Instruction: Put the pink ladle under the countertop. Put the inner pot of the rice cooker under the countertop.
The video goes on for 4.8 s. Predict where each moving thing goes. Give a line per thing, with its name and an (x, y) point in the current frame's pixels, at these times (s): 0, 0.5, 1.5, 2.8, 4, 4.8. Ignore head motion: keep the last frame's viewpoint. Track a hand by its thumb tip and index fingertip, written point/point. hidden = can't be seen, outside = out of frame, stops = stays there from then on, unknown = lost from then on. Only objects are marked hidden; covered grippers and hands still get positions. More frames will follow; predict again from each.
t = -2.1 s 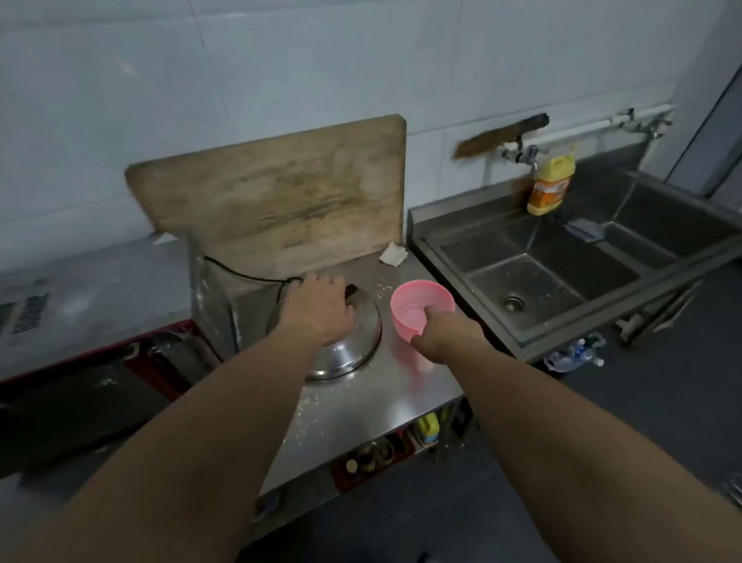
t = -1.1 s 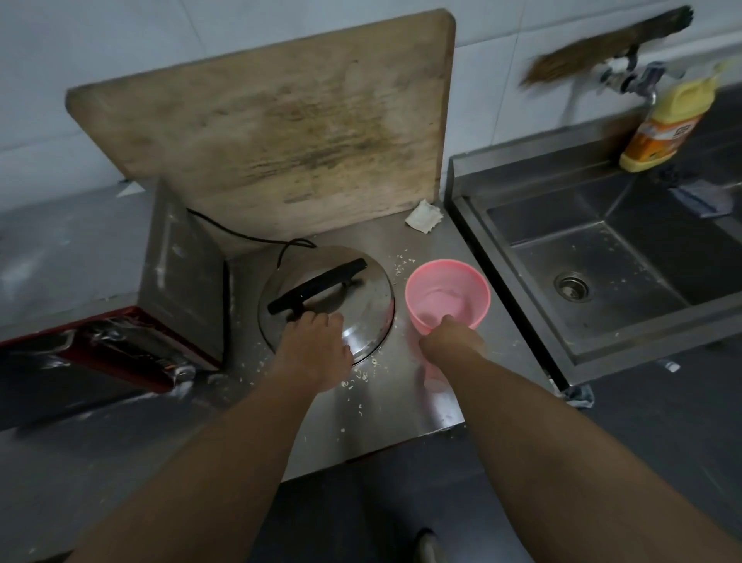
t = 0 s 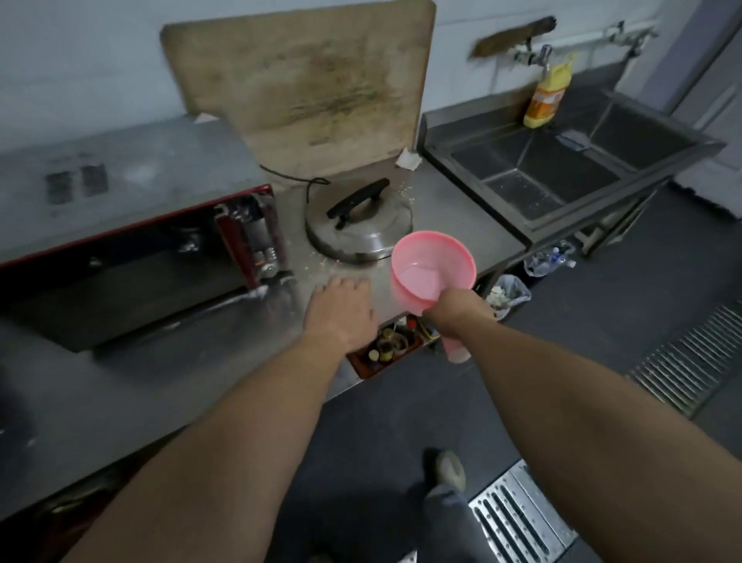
pink plastic ladle: (434, 276) (372, 355) (346, 388) (335, 365) (342, 374) (342, 374)
left hand: (374, 307)/(365, 283) (312, 424)/(302, 404) (303, 437)/(296, 426) (322, 423)/(316, 414) (435, 225)/(415, 199) (385, 183)/(374, 163)
right hand: (431, 314)/(443, 312) (375, 399)/(380, 390) (359, 414)/(362, 405) (343, 383)/(347, 370) (480, 255)/(479, 233) (441, 226)/(449, 206)

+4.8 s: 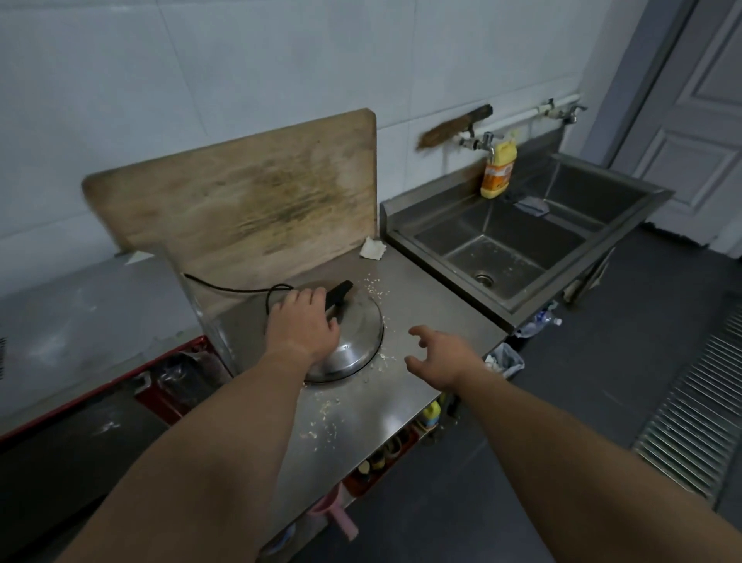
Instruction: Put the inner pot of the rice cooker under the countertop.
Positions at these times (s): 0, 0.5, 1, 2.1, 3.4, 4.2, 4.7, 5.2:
steel pot lid with black handle: (329, 331) (329, 331) (326, 330) (329, 378) outside outside outside outside
left hand: (334, 316)/(321, 293) (326, 312)/(317, 294) (328, 312)/(326, 296) (325, 358)/(325, 329) outside outside outside outside
right hand: (405, 357)/(411, 328) (397, 362)/(405, 336) (383, 355)/(388, 333) (406, 315)/(410, 286) outside outside outside outside

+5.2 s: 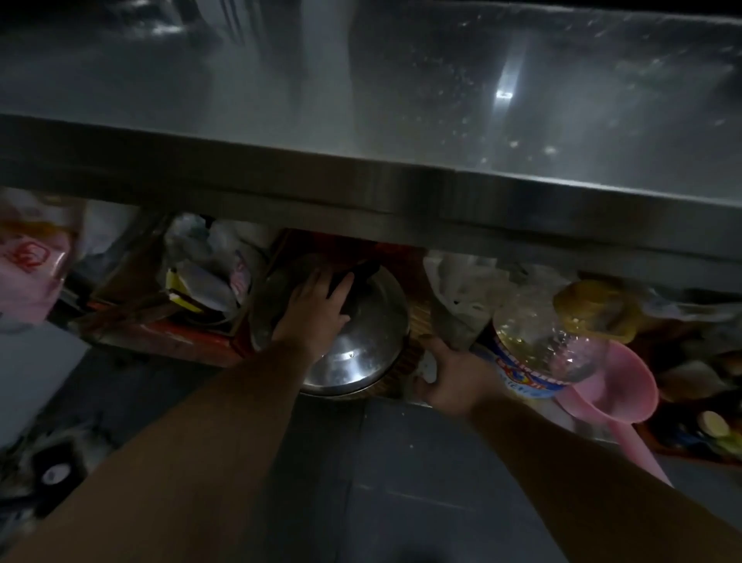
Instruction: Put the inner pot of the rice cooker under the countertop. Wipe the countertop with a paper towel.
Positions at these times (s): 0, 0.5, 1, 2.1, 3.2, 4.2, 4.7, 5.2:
steel pot lid with black handle: (332, 323) (272, 276) (272, 276) hidden hidden hidden hidden hidden
left hand: (344, 317)/(345, 273) (272, 504)/(300, 406) unknown
right hand: (413, 377)/(419, 332) (494, 506)/(500, 391) unknown

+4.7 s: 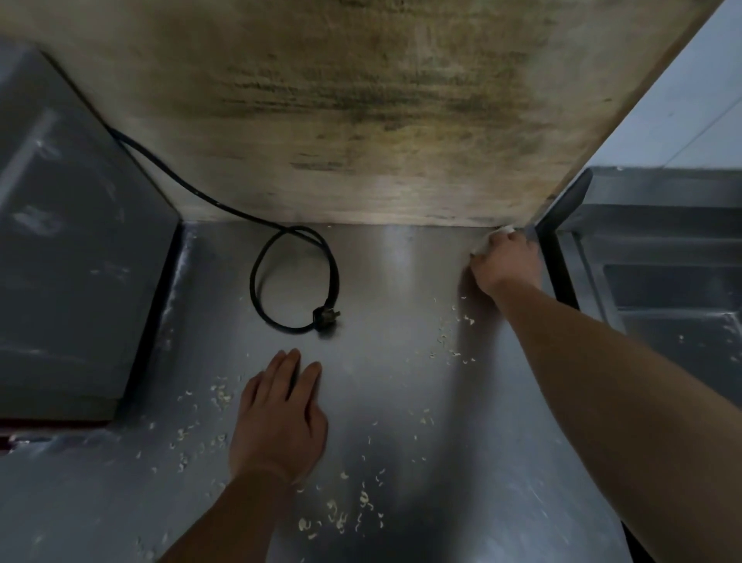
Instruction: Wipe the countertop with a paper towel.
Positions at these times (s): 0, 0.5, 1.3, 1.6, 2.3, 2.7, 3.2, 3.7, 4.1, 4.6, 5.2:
white paper towel: (499, 238) (415, 358) (375, 381) (399, 315) (395, 403) (495, 317) (429, 364) (364, 311) (317, 431) (251, 349) (212, 469)
left hand: (311, 402)/(308, 371) (312, 401)/(309, 363) (312, 402)/(309, 366) (313, 403)/(310, 365) (316, 398)/(311, 352) (315, 400)/(308, 355) (319, 398)/(310, 348) (315, 406)/(312, 366) (168, 463)/(178, 432) (32, 559)/outside (21, 560)/outside
right hand: (480, 250)/(499, 242) (425, 363)/(416, 350) (380, 413)/(365, 397) (418, 309)/(406, 296) (424, 412)/(403, 397) (506, 335)/(497, 321) (442, 382)/(432, 366) (374, 332)/(365, 318) (326, 451)/(307, 437) (257, 357)/(249, 348) (213, 485)/(205, 473)

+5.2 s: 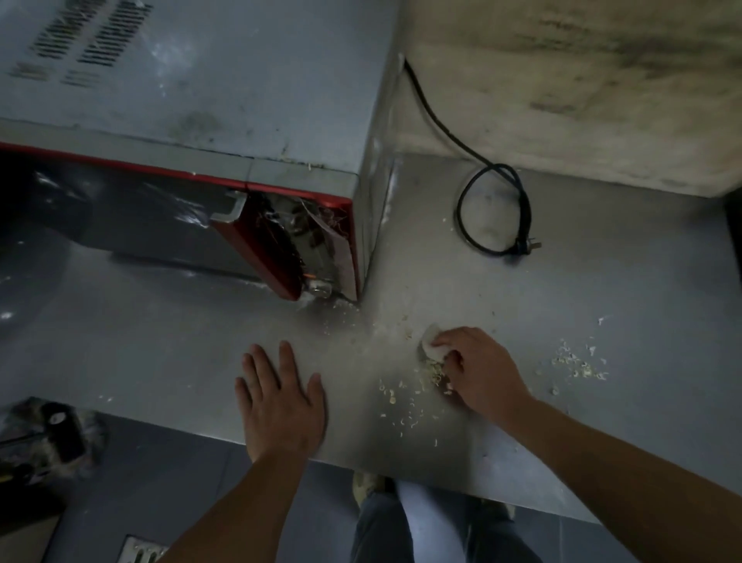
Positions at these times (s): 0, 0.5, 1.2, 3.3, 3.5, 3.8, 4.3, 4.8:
white paper towel: (435, 345) (421, 264) (408, 211) hidden hidden (367, 310) (392, 211) (363, 352)
right hand: (452, 351)/(438, 344) (435, 283)/(418, 268) (430, 234)/(416, 212) unknown

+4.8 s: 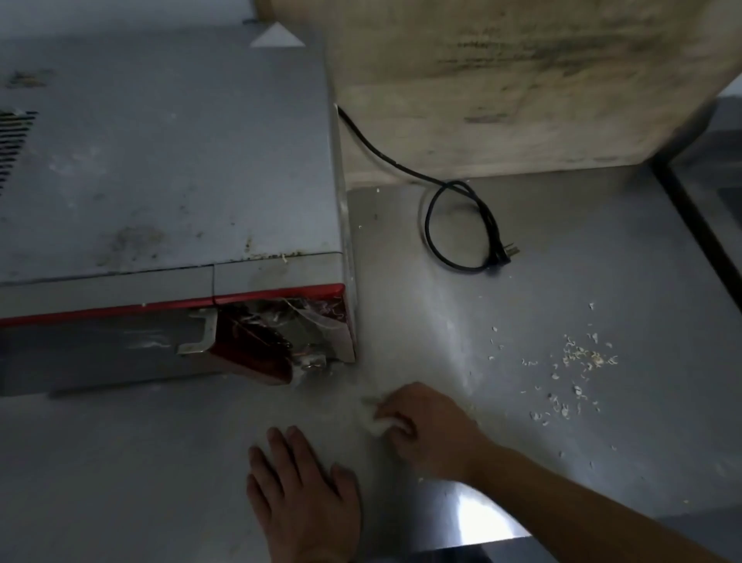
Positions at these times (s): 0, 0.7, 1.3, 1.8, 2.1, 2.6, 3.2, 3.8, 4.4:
white paper towel: (380, 418) (354, 232) (409, 332) (333, 387) (309, 382) (380, 404) (470, 337) (560, 248) (591, 284)
right hand: (391, 432)/(378, 416) (355, 240)/(354, 231) (423, 345)/(413, 329) (339, 425)/(333, 389) (311, 410)/(310, 371) (408, 399)/(376, 390) (484, 370)/(467, 342) (576, 268)/(559, 249) (620, 308)/(594, 276)

